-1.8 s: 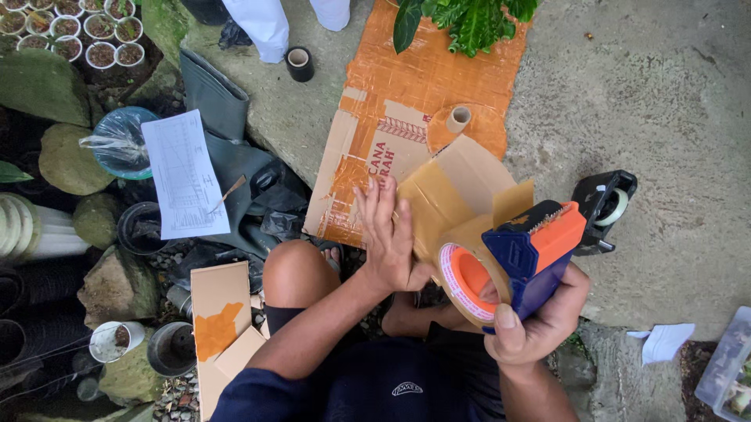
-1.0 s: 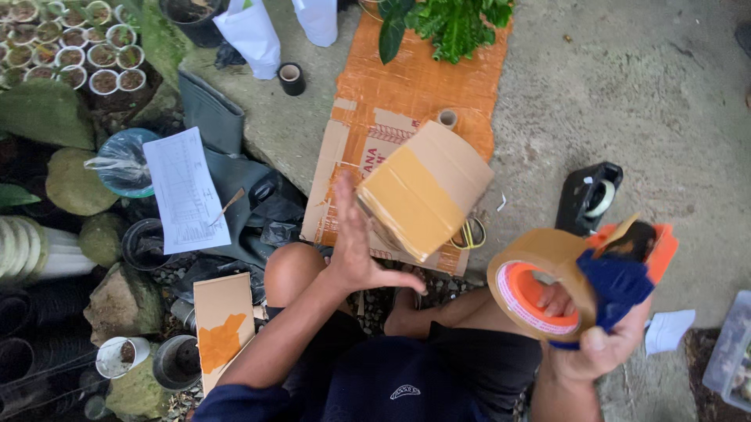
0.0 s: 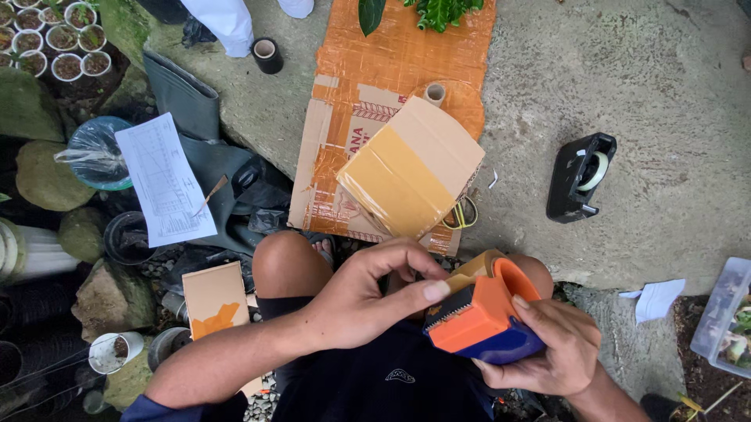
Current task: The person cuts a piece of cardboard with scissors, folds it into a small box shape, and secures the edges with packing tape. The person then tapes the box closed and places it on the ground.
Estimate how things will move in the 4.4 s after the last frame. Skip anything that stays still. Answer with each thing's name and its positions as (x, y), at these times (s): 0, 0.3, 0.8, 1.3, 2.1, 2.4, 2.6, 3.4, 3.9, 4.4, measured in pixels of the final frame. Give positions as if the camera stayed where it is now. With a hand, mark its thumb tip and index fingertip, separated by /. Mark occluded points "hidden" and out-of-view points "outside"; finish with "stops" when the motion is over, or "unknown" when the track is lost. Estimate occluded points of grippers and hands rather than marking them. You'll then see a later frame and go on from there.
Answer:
taped cardboard box: (411, 169) (411, 169) (411, 169) (411, 169) (393, 197) (401, 195) (400, 189) (428, 181) (428, 177) (412, 165)
blue and orange packing tape dispenser: (487, 314) (486, 313) (504, 231) (493, 195) (490, 201) (502, 219) (539, 268) (491, 250) (519, 265) (512, 264)
left hand: (436, 292)/(441, 287) (440, 279)/(435, 274) (398, 116)/(390, 119) (398, 116)/(395, 122) (461, 100)/(468, 63) (462, 106)/(476, 102) (443, 109)/(452, 99) (452, 202)/(430, 110) (451, 244)/(426, 130) (452, 208)/(405, 117)
right hand: (476, 356)/(523, 296) (475, 349)/(520, 291) (494, 275)/(538, 210) (476, 231)/(524, 196) (473, 235)/(518, 194) (500, 265)/(535, 211) (531, 308)/(569, 255) (488, 283)/(512, 241) (513, 300)/(549, 253) (506, 303)/(545, 259)

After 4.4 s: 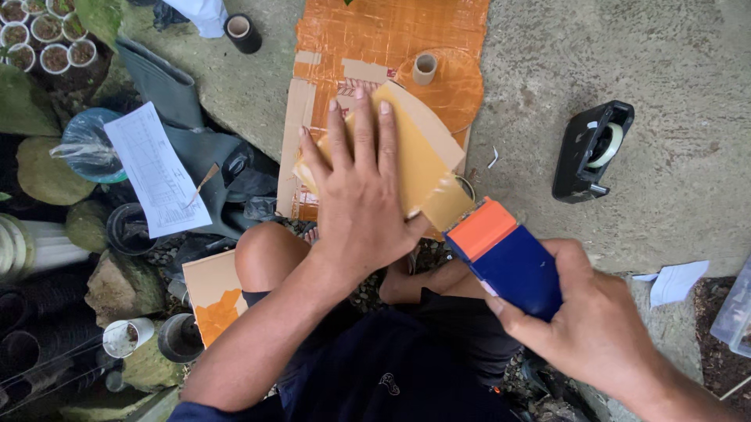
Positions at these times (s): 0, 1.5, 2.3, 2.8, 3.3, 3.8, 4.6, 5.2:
taped cardboard box: (381, 158) (385, 157) (384, 159) (379, 156) (366, 176) stops
blue and orange packing tape dispenser: (505, 258) (470, 242) (456, 282) (465, 293) (502, 301) (479, 314) (495, 189) (480, 167)
left hand: (436, 199)/(376, 101) (440, 202)/(416, 108) (436, 204)/(419, 93) (449, 198)/(414, 82) (431, 260)/(440, 212) (438, 295)/(430, 283) (390, 78)/(385, 78) (413, 83)/outside
right hand: (495, 300)/(542, 252) (451, 273)/(490, 235) (451, 290)/(461, 269) (468, 310)/(475, 283) (481, 337)/(545, 293) (463, 349)/(519, 294) (483, 237)/(543, 188) (468, 216)/(531, 161)

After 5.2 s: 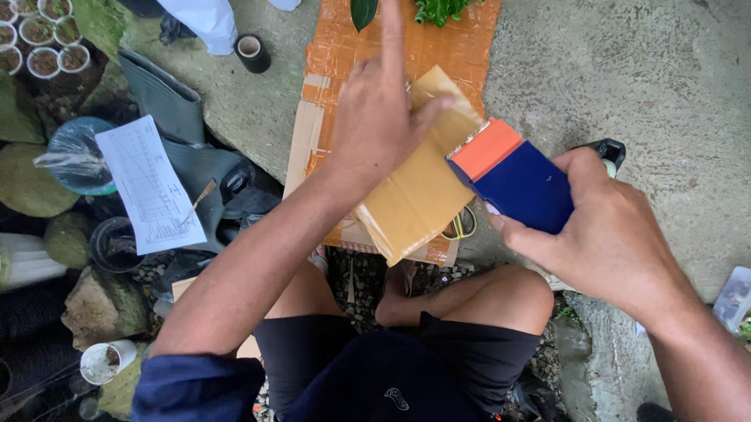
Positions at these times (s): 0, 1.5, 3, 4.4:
taped cardboard box: (408, 182) (415, 184) (421, 163) (427, 154)
blue and orange packing tape dispenser: (512, 178) (539, 249) (526, 243) (475, 211)
left hand: (451, 99)/outside (430, 105)/(377, 48) (462, 234)/(506, 195) (487, 241)/(494, 190)
right hand: (501, 223)/(558, 174) (524, 286)/(579, 246) (520, 283)/(562, 242) (452, 228)/(474, 203)

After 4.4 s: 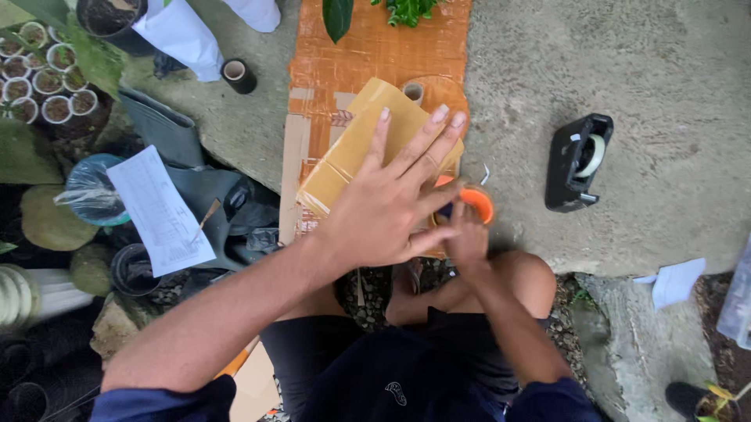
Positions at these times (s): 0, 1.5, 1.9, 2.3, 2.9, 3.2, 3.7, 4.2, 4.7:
taped cardboard box: (378, 158) (372, 273) (344, 319) (342, 335) (344, 336) (342, 336) (346, 336) (353, 328) (356, 329)
blue and orange packing tape dispenser: (464, 204) (439, 229) stops
left hand: (452, 239)/(455, 186) (328, 293)/(313, 246) (327, 407)/(307, 366) outside/(274, 386) outside outside outside/(315, 368) outside outside
right hand: (442, 223)/(460, 196) (407, 298)/(429, 240) (400, 395)/(422, 334) outside/(444, 355) outside outside outside outside/(416, 396) outside/(419, 397)

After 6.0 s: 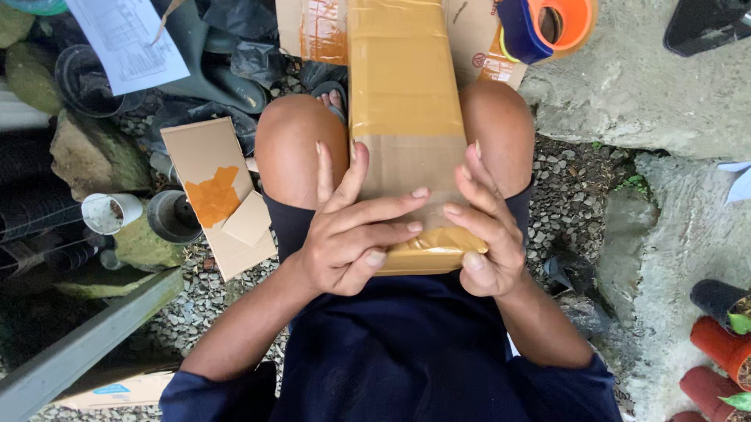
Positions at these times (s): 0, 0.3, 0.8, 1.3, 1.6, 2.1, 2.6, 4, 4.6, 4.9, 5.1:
taped cardboard box: (408, 129) (413, 134) (449, 132) (458, 163) (478, 133) (327, 29) (355, 14) (323, 10) (328, 6) stops
blue and orange packing tape dispenser: (543, 23) (543, 23) (543, 23) (543, 23) (543, 23) (545, 7) (589, 28) (555, 68) (467, 144) (458, 142) (448, 150)
left hand: (383, 247)/(412, 221) (347, 275)/(319, 170) (426, 245)/(417, 177) (396, 200)/(499, 101) (422, 183)/(525, 122) (349, 89)/outside (368, 74)/outside (376, 86)/outside (434, 44)/(448, 41) (433, 93)/(448, 89) (444, 111)/(442, 103)
right hand: (472, 250)/(449, 206) (445, 264)/(519, 211) (436, 258)/(604, 200) (490, 265)/(573, 204) (542, 269)/(658, 196) (499, 66)/(536, 26) (552, 69)/(583, 58) (532, 95)/(538, 80) (434, 185)/(458, 152) (427, 188)/(455, 161) (420, 193)/(449, 173)

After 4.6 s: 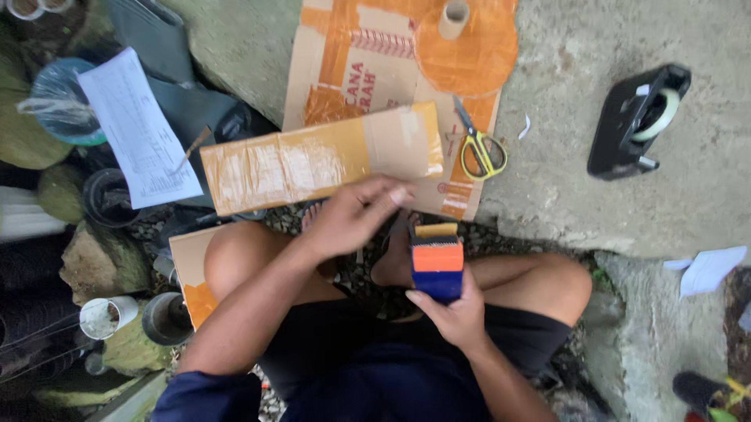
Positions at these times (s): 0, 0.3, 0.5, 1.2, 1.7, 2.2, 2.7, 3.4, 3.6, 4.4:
blue and orange packing tape dispenser: (437, 264) (428, 265) (421, 269) (441, 237) (446, 199) (443, 195) (444, 195) (443, 196) (446, 198) (448, 223)
left hand: (402, 197)/(414, 190) (402, 233)/(416, 225) (412, 244)/(413, 234) (430, 126)/(423, 125) (427, 97)/(419, 95) (426, 96)/(422, 93) (428, 96)/(422, 95) (403, 173)/(435, 98) (423, 197)/(433, 101) (421, 182)/(433, 103)
right hand: (414, 293)/(433, 265) (407, 298)/(430, 274) (401, 302)/(426, 283) (422, 261)/(446, 246) (427, 227)/(442, 210) (425, 221)/(440, 210) (427, 214)/(445, 214) (426, 215)/(445, 211) (429, 211)/(446, 207) (439, 232)/(448, 238)

